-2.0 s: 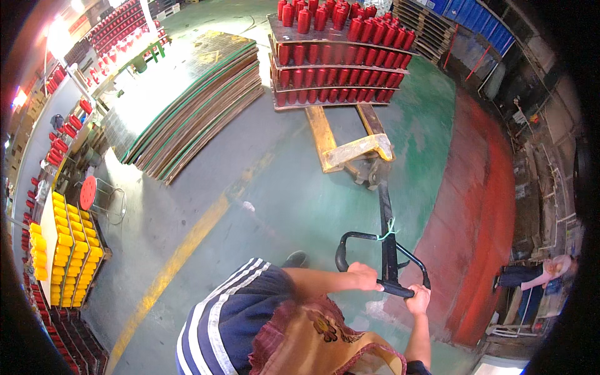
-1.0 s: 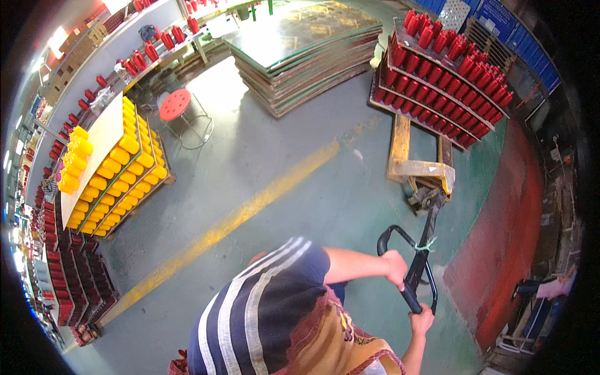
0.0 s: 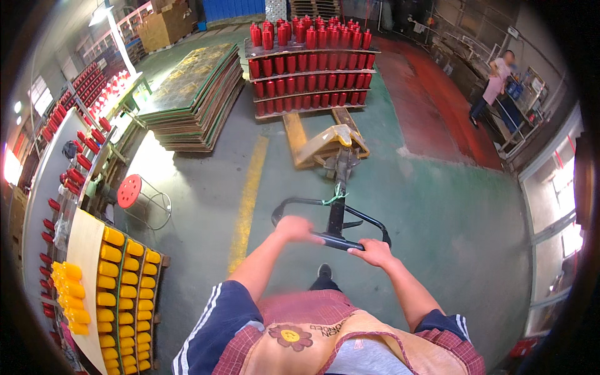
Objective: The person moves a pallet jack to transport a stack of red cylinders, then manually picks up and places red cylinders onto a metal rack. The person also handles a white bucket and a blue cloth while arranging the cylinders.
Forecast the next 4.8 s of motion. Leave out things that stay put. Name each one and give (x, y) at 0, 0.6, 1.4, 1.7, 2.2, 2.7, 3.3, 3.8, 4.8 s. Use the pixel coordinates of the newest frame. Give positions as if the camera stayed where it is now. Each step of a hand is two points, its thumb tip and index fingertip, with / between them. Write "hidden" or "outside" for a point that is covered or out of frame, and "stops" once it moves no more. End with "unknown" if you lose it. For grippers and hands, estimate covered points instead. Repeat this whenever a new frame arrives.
yellow pallet jack: (333, 148) (301, 243) outside outside outside hidden hidden hidden hidden
tiered stack of red bottles: (312, 70) (284, 138) (183, 339) outside hidden hidden hidden hidden hidden
left hand: (323, 244)/(304, 236) (253, 342)/(240, 327) outside outside unknown
right hand: (348, 252)/(359, 249) (279, 355)/(297, 351) outside outside unknown

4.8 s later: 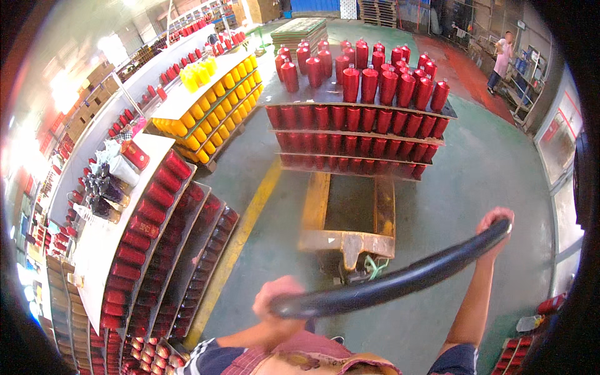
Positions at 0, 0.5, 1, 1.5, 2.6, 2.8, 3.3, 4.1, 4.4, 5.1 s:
yellow pallet jack: (349, 246) (352, 253) (347, 239) (378, 230) (469, 170) (473, 162) (487, 138) (462, 97) (465, 85) (446, 68)
tiered stack of red bottles: (356, 112) (358, 119) (352, 119) (366, 115) (421, 99) (423, 95) (426, 88) (405, 74) (406, 69) (397, 64)
left hand: (309, 300)/(290, 289) (281, 264)/(269, 259) (308, 194)/(304, 189) (390, 150)/(390, 141) (479, 111)/(473, 108) (480, 108)/(475, 105) (469, 88)/(465, 87) (453, 68)/(451, 67) (449, 64)/(448, 63) (458, 71)/(456, 71)
right hand: (505, 218)/(496, 216) (476, 343)/(474, 342) outside (440, 351)/(461, 360) (539, 183)/(543, 183) (538, 172)/(542, 172) (521, 130)/(525, 127) (488, 80)/(489, 77) (472, 68)/(472, 65) (433, 50)/(433, 48)

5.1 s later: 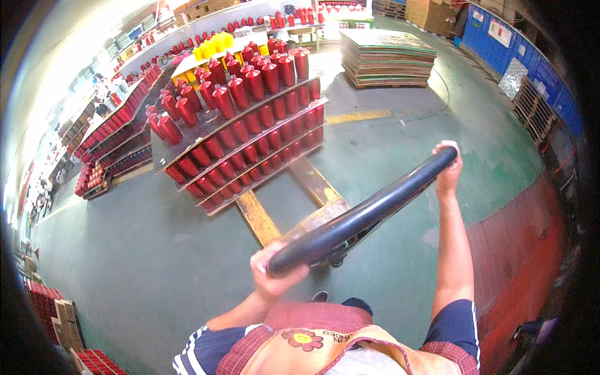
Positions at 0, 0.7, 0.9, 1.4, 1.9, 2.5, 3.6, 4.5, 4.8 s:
yellow pallet jack: (317, 223) (366, 210) (346, 209) (319, 207) (286, 210) (234, 233) (216, 222) (223, 214) (227, 222)
tiered stack of red bottles: (242, 127) (322, 109) (303, 114) (288, 117) (261, 123) (244, 112) stops
left hand: (304, 268)/(292, 257) (297, 287)/(292, 289) (277, 282)/(275, 285) (241, 267)/(239, 270) (206, 260)/(206, 261) (193, 244)/(192, 247) (189, 241)/(182, 239) (187, 257)/(172, 256) (187, 275)/(182, 277)
right hand: (437, 153)/(440, 147) (321, 130)/(320, 121) (297, 134)/(295, 125) (260, 142)/(259, 136) (239, 144)/(239, 138) (235, 141)/(228, 134) (242, 142)/(241, 139) (245, 157)/(241, 149) (244, 175)/(242, 167)

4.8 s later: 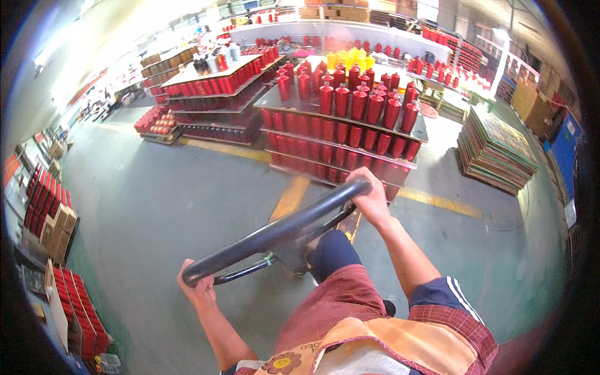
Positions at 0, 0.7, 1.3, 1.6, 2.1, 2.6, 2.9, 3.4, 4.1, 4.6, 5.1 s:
yellow pallet jack: (298, 242) (325, 252) (360, 287) (378, 312) (422, 330) (459, 308) (481, 294) (512, 280) hidden hidden hidden
left hand: (205, 274)/(197, 271) outside outside outside (490, 362)/(483, 369) (524, 296)/(521, 303) (534, 278)/(533, 285) (550, 259)/(550, 265) unknown
right hand: (349, 195)/(350, 183) (417, 271)/(407, 291) (454, 339)/(444, 354) (462, 374)/outside (530, 324)/(527, 323) (543, 290)/(541, 290) (548, 297)/(547, 298) (562, 248)/(560, 248) (562, 235)/(561, 235) (561, 195)/(560, 195) (559, 190)/(559, 190)

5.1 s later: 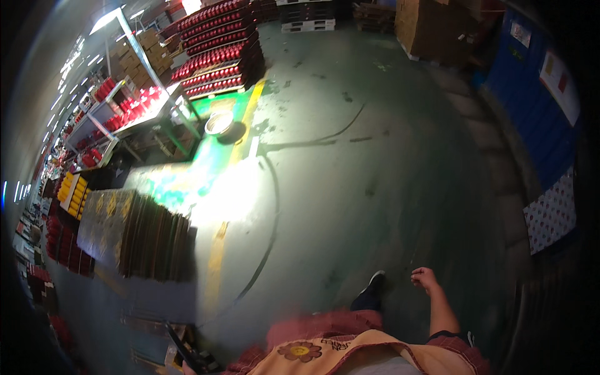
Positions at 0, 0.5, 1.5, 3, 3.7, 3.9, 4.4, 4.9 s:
yellow pallet jack: hidden hidden (317, 90) (413, 339) stops
right hand: (411, 275)/(411, 272) (410, 142)/(409, 140) (340, 63)/(339, 64) (248, 67)/(248, 68) (224, 68)/(224, 68) (224, 70)/(223, 71) (228, 58)/(227, 59) (242, 56)/(241, 52)

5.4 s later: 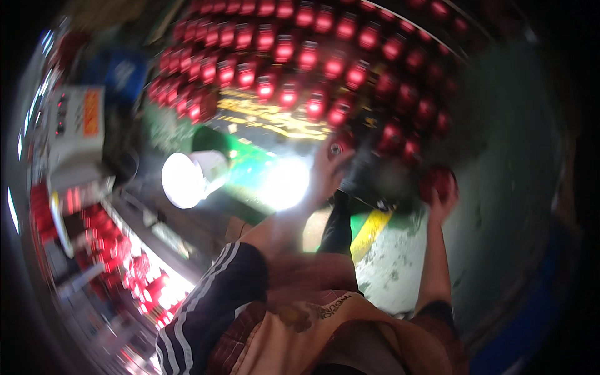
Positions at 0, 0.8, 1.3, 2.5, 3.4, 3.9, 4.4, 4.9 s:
flat round red bottle: (339, 147) (161, 210) (140, 212) (149, 300) (131, 270) (122, 251) stops
flat round red bottle: (438, 185) (142, 187) (120, 183) (87, 219) (116, 237) (114, 248) stops
cylindrical red bottle: hidden (109, 260) (109, 260) (109, 260) (109, 260) (120, 252) (127, 261) (126, 276)
left hand: (340, 168)/(349, 151) (156, 222)/(156, 212) (136, 218)/(133, 204) (154, 297)/(154, 307) (122, 276)/(125, 280) (122, 251)/(121, 253) (125, 262)/(123, 268) (151, 269)/(153, 268)
right hand: (433, 188)/(449, 174) (147, 172)/(146, 184) (123, 169)/(125, 185) (84, 210)/(83, 207) (122, 235)/(119, 239) (102, 224)/(100, 228) (94, 201)/(91, 204) (125, 215)/(123, 219)

